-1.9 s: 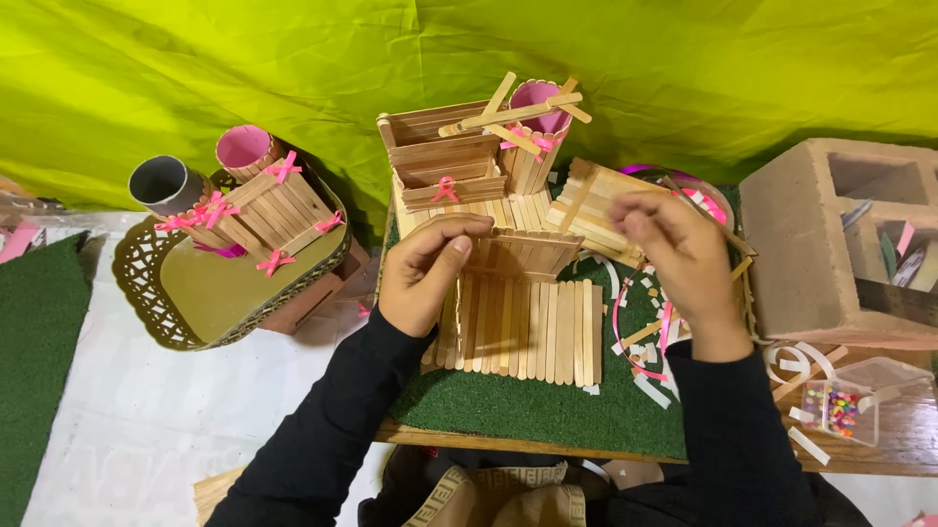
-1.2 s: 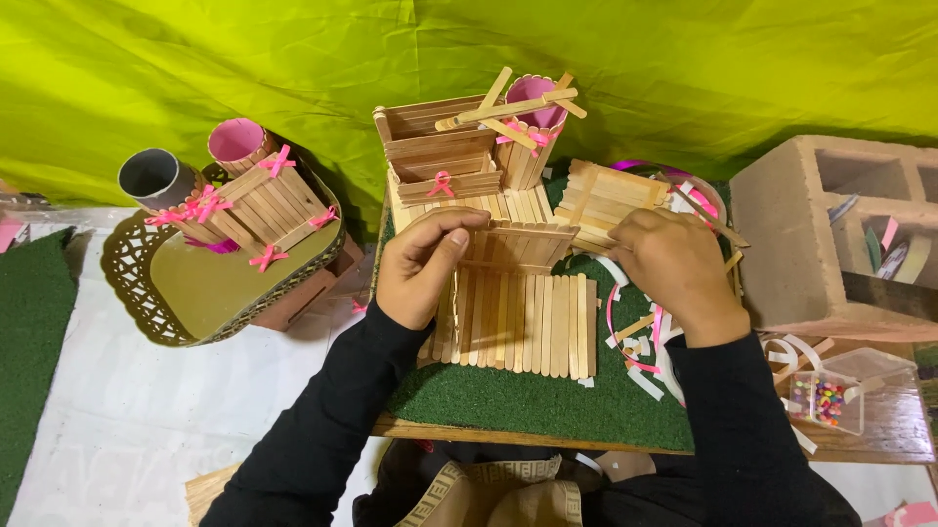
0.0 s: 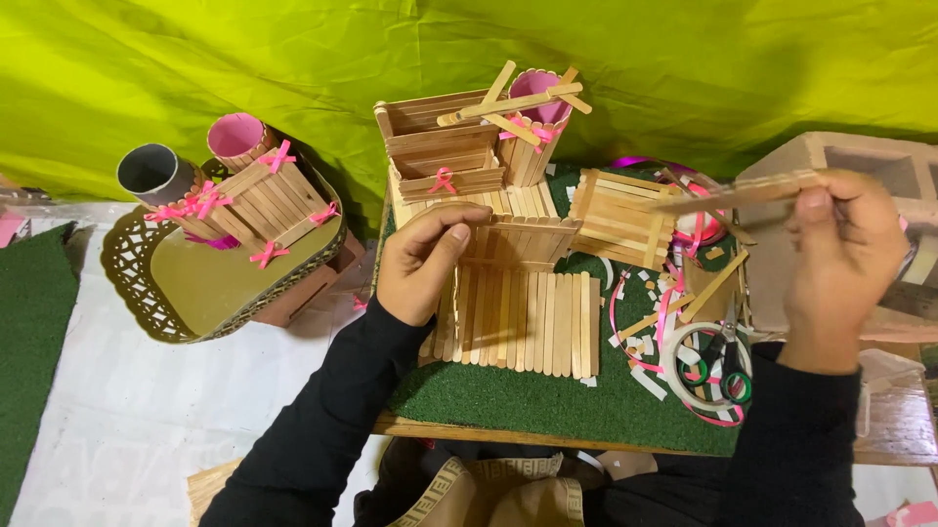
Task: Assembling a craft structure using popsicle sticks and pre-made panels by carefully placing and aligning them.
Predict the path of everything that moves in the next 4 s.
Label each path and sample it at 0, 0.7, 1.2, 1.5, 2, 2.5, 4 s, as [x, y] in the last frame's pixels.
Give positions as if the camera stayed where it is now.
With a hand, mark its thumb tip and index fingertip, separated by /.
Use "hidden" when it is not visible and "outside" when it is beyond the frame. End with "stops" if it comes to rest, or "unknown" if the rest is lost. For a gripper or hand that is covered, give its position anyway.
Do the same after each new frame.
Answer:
popsicle stick panel with cross braces: [520, 243] [520, 244] [519, 243] [520, 243] [520, 242] [519, 241] [506, 285]
popsicle stick wall panel: [453, 302] [453, 302] [452, 302] [453, 302] [454, 303] [453, 302] [479, 288]
square popsicle stick panel: [740, 193] [631, 284] [631, 290] [652, 289] [578, 303] [592, 303] [650, 258]
left hand: [463, 228]/[485, 216] [464, 228]/[486, 215] [462, 225]/[484, 214] [463, 225]/[485, 214] [462, 224]/[484, 213] [461, 223]/[483, 212] [463, 210]/[465, 191]
right hand: [816, 189]/[810, 186] [612, 334]/[608, 242] [622, 351]/[606, 252] [655, 380]/[679, 214] [581, 383]/[615, 229] [585, 378]/[623, 223] [515, 315]/[529, 278]

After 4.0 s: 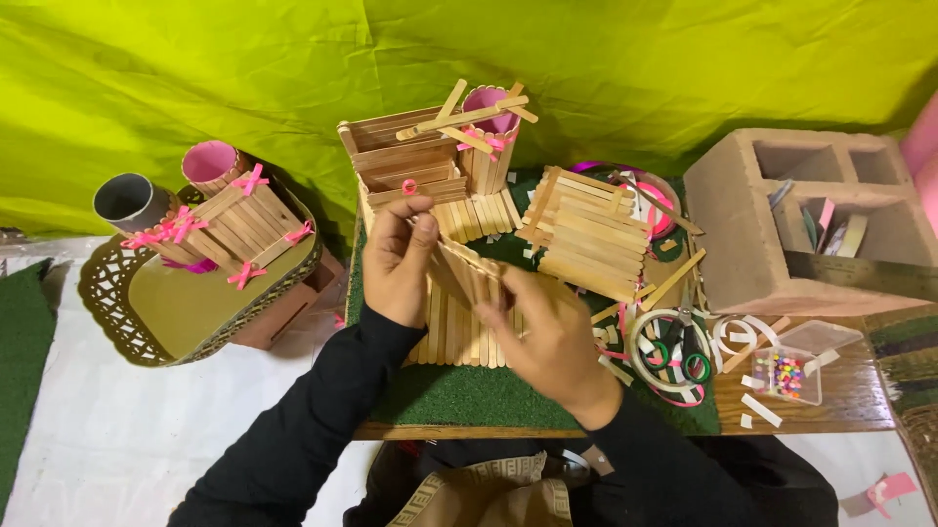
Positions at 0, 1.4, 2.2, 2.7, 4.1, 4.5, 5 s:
popsicle stick panel with cross braces: [469, 281] [471, 301] [467, 298] [471, 305] [499, 275] [508, 267] [534, 254]
popsicle stick wall panel: [444, 285] hidden hidden hidden [453, 263] [463, 259] [491, 220]
square popsicle stick panel: [595, 246] [590, 237] [619, 209] [616, 209] [623, 204] stops
left hand: [424, 215]/[426, 198] [447, 304]/[419, 247] [450, 303]/[434, 252] [439, 315]/[427, 266] [442, 274]/[427, 220] [457, 262]/[450, 234] [495, 286]/[477, 243]
right hand: [479, 309]/[489, 273] [598, 295]/[590, 209] [604, 265]/[634, 179] [604, 267]/[637, 182] [543, 234]/[535, 209] [557, 224]/[549, 225] [578, 213]/[574, 189]

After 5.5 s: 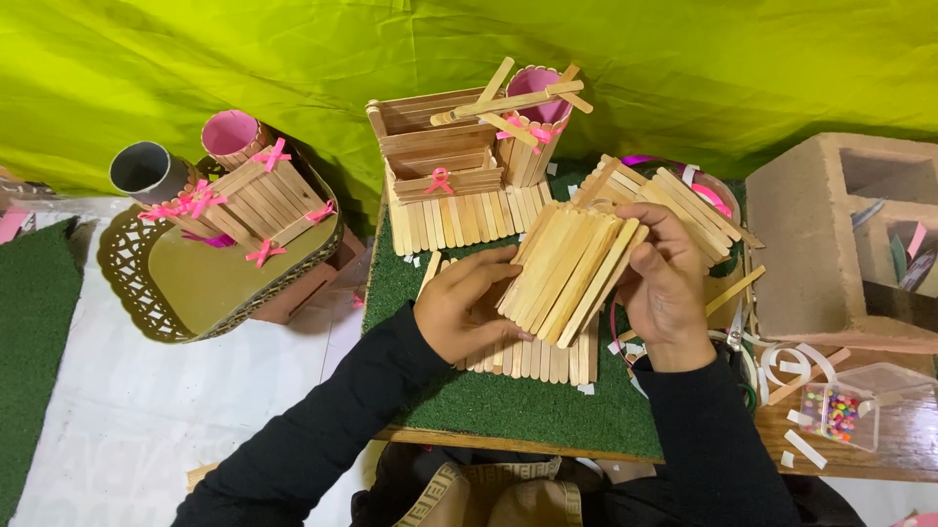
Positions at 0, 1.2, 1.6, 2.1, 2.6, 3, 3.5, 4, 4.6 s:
popsicle stick panel with cross braces: [573, 274] [563, 302] [577, 260] [580, 254] [574, 267] [574, 260] [566, 258] [565, 261] [574, 277]
popsicle stick wall panel: [536, 234] [526, 287] [511, 299] [502, 296] [512, 309] [584, 338] [584, 338] [580, 329] [495, 311]
left hand: [533, 332]/[522, 267] [530, 389]/[508, 272] [504, 392]/[498, 265] [487, 388]/[494, 247] [491, 394]/[514, 252] [489, 398]/[516, 257] [594, 424]/[565, 328] [590, 356]/[633, 326] [504, 357]/[513, 292]
right hand: [643, 242]/[628, 208] [555, 320]/[567, 278] [634, 246]/[644, 225] [640, 240]/[646, 222] [607, 255]/[607, 233] [602, 259]/[598, 239] [587, 262]/[596, 242] [586, 271]/[589, 250] [594, 270]/[599, 255]

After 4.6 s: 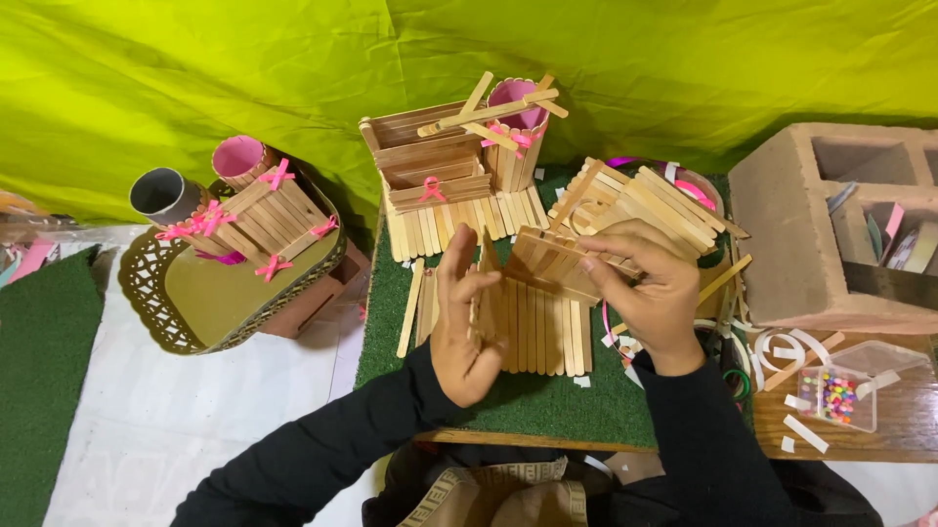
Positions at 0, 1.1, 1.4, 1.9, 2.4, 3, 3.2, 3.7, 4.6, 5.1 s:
popsicle stick panel with cross braces: [560, 265] [556, 265] [554, 267] [558, 283] [552, 298] [559, 301] [558, 303] [589, 293] [577, 306] [577, 306]
popsicle stick wall panel: [484, 296] [496, 301] [497, 304] [518, 343] [521, 347] [518, 347] [518, 348] [528, 329] [523, 326] [519, 321]
white tape roll: [712, 357] [712, 357] [712, 357] [712, 357] [712, 357] [712, 357] [712, 357] [712, 357] [700, 359] [745, 356]
left hand: [499, 344]/[502, 281] [507, 348]/[518, 297] [514, 350]/[517, 265] [538, 382]/[555, 347] [548, 393]/[574, 406] [547, 397]/[570, 411] [547, 399]/[571, 412] [551, 376]/[586, 386] [487, 398]/[587, 343] [548, 368]/[553, 309]
right hand: [578, 258]/[582, 242] [577, 251]/[575, 238] [573, 256]/[572, 247] [595, 308]/[595, 305] [597, 347]/[588, 342] [596, 351]/[589, 348] [595, 350]/[588, 350] [601, 342]/[593, 333] [669, 377]/[686, 393] [828, 357]/[790, 366]

